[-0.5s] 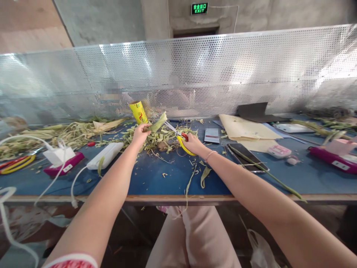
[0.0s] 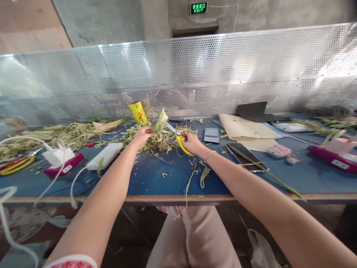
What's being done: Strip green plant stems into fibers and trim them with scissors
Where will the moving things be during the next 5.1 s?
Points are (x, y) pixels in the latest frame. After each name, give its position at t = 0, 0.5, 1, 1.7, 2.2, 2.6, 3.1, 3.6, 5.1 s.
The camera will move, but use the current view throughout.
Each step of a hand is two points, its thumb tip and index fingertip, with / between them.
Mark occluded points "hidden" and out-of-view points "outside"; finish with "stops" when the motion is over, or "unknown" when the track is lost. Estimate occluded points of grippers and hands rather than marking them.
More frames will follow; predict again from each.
broad green plant husk: (160, 123) (159, 119) (164, 117) (150, 116) (141, 121) (155, 123) (157, 121) (159, 121) (161, 124)
left hand: (157, 134)/(154, 132) (157, 135)/(158, 132) (160, 131)/(161, 127) (152, 124)/(149, 123) (150, 123)/(147, 122) (163, 128)/(161, 124) (150, 121)/(148, 123) (158, 125)/(154, 125) (162, 131)/(158, 129)

